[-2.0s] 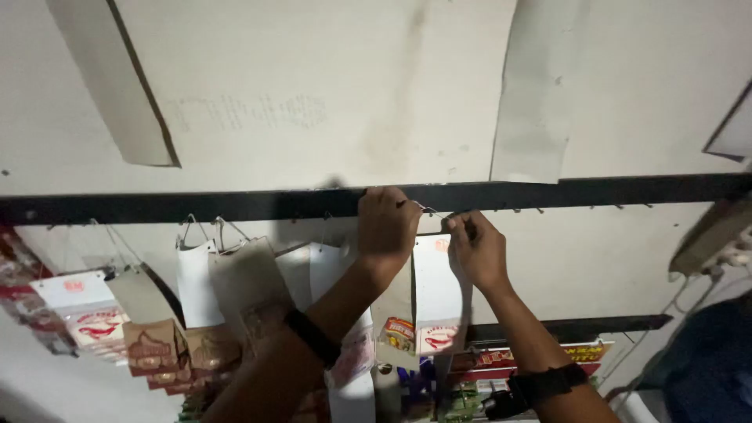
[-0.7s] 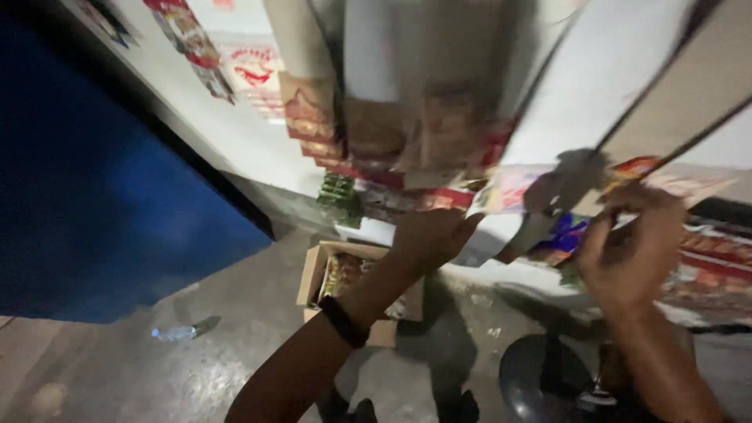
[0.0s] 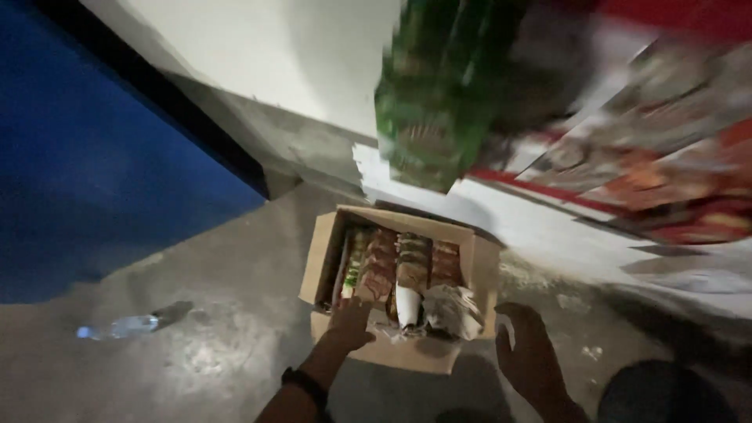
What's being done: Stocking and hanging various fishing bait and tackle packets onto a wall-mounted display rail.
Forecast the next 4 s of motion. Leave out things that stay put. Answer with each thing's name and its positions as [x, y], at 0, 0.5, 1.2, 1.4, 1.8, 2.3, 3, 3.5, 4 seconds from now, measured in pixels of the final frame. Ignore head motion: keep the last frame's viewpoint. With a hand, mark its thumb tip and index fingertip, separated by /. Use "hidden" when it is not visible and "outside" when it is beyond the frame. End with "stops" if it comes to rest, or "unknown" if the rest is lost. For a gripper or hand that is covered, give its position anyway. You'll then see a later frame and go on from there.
cardboard strip of brown and red bait boxes: [377, 268] [377, 268] [379, 284] [384, 300] [386, 312] [428, 303] [405, 265] [415, 274] [424, 266]
crumpled off-white cloth: [452, 311] [452, 311] [452, 311] [452, 311] [452, 311] [452, 311] [452, 311] [475, 279] [428, 262]
left hand: [374, 339]/[366, 306] [346, 318]/[357, 303] [364, 268]/[373, 266] [377, 275]/[391, 268] [380, 296]/[386, 288] [430, 337]/[409, 287] [386, 266]/[390, 255] [399, 270]/[405, 267] [411, 276]/[426, 277]
right hand: [499, 326]/[500, 308] [456, 310]/[458, 295] [416, 314]/[414, 289] [404, 306]/[412, 283] [409, 303]/[415, 292] [428, 293]/[429, 306] [442, 321]/[439, 305] [464, 308]/[464, 292] [425, 318]/[436, 283]

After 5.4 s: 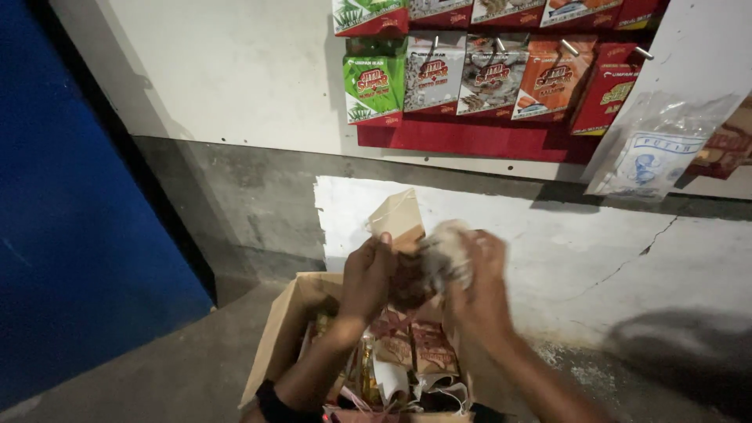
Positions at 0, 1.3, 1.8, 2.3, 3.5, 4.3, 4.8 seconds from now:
cardboard strip of brown and red bait boxes: [405, 258] [393, 248] [396, 246] [384, 250] [450, 247] [411, 231] [434, 258]
crumpled off-white cloth: [447, 254] [459, 264] [406, 328] [463, 270] [493, 261] [475, 246] [485, 245]
left hand: [386, 236]/[401, 250] [348, 222]/[371, 236] [356, 228]/[382, 240] [339, 213]/[366, 218] [450, 327]/[426, 242] [446, 280]/[400, 217] [447, 294]/[408, 219]
right hand: [454, 262]/[465, 232] [460, 282]/[469, 253] [427, 322]/[398, 295] [471, 278]/[458, 256] [487, 251]/[473, 239] [496, 233]/[488, 212] [477, 254]/[486, 225]

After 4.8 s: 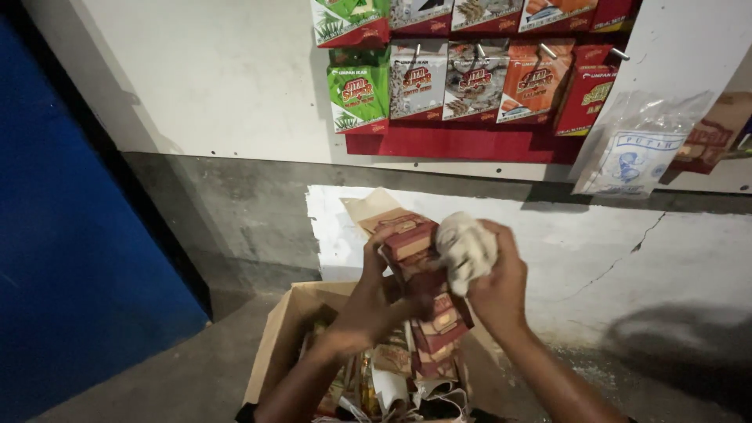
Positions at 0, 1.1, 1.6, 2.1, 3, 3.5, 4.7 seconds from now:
cardboard strip of brown and red bait boxes: [417, 264] [409, 263] [408, 231] [401, 240] [412, 242] [388, 230] [318, 223]
crumpled off-white cloth: [465, 249] [459, 254] [405, 308] [448, 282] [479, 254] [398, 338] [442, 287]
left hand: [431, 299]/[391, 228] [408, 270]/[382, 225] [397, 251]/[371, 222] [389, 246]/[360, 221] [440, 309]/[404, 238] [420, 269]/[373, 230] [394, 266]/[329, 244]
right hand: [461, 259]/[467, 230] [448, 272]/[462, 234] [390, 319]/[398, 257] [441, 287]/[434, 261] [495, 249]/[490, 228] [397, 341]/[405, 268] [449, 269]/[456, 267]

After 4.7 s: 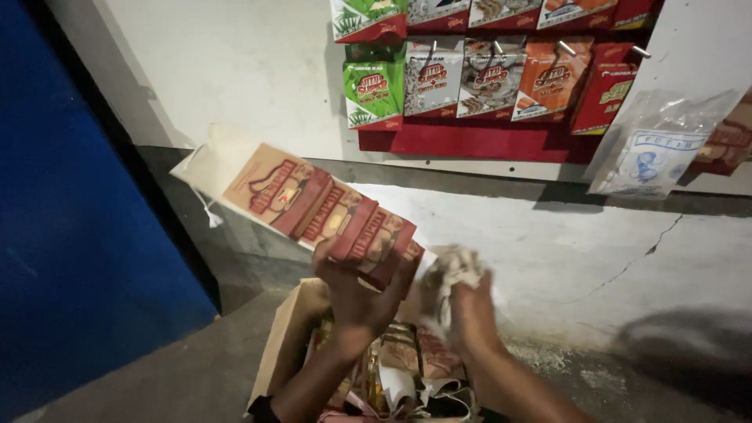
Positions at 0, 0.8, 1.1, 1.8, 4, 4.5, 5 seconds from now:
cardboard strip of brown and red bait boxes: [329, 217] [360, 210] [360, 215] [364, 218] outside hidden hidden
crumpled off-white cloth: [452, 286] [466, 255] [406, 268] [410, 319] hidden hidden hidden
left hand: [405, 264]/[339, 240] [405, 270]/[371, 229] [395, 263]/[372, 231] [380, 251]/[355, 234] outside/[719, 173] unknown
right hand: [460, 267]/[467, 266] [454, 279]/[462, 241] [397, 303]/[402, 252] [392, 321]/[432, 252] outside unknown

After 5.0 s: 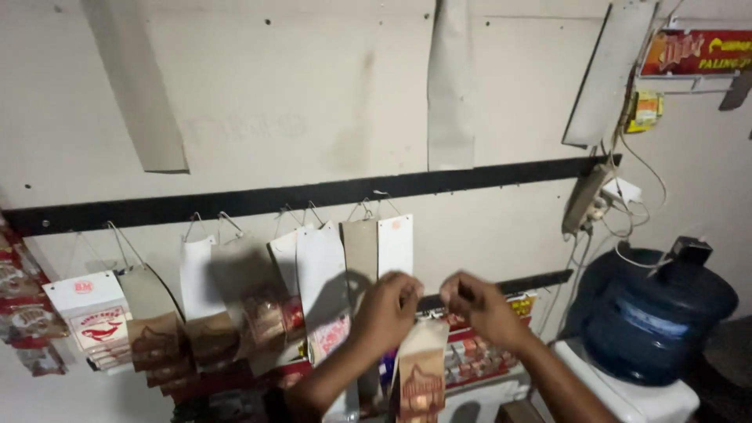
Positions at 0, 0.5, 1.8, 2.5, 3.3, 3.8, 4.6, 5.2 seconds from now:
cardboard strip of brown and red bait boxes: [422, 382] [472, 304] [469, 264] [468, 268] [448, 257] [449, 260] [446, 258] [445, 251]
left hand: [416, 296]/[417, 293] [464, 213]/[462, 210] [460, 189]/[449, 190] [480, 291]/[466, 284] [452, 279]/[434, 271] [448, 288]/[434, 277] [451, 280]/[428, 265] [424, 196]/[422, 199]
right hand: [444, 296]/[443, 299] [487, 211]/[486, 211] [467, 172]/[486, 158] [469, 209]/[462, 211] [460, 227]/[467, 212] [459, 269]/[470, 245] [451, 249]/[461, 227] [449, 193]/[447, 198]

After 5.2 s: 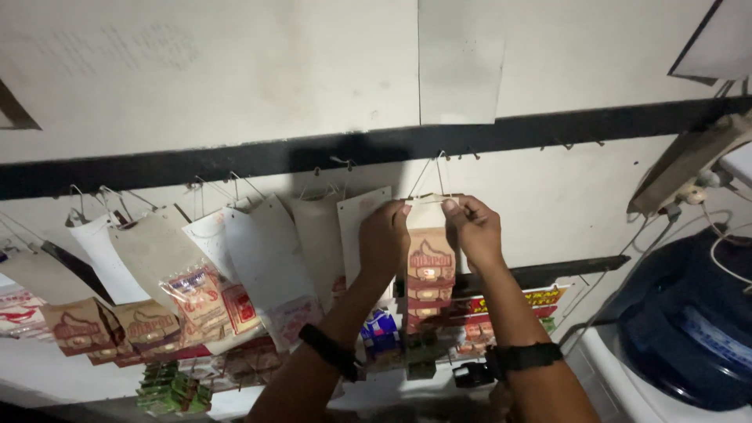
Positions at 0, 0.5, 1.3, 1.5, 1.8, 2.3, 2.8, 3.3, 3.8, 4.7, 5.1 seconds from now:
left hand: [407, 206]/[408, 205] [401, 214]/[403, 212] [331, 407]/[331, 396] outside/[258, 414] outside outside outside outside outside outside outside
right hand: [449, 201]/[445, 204] [443, 206]/[438, 208] [397, 342]/[404, 337] [344, 373]/[343, 363] outside/[289, 419] outside outside outside outside outside outside

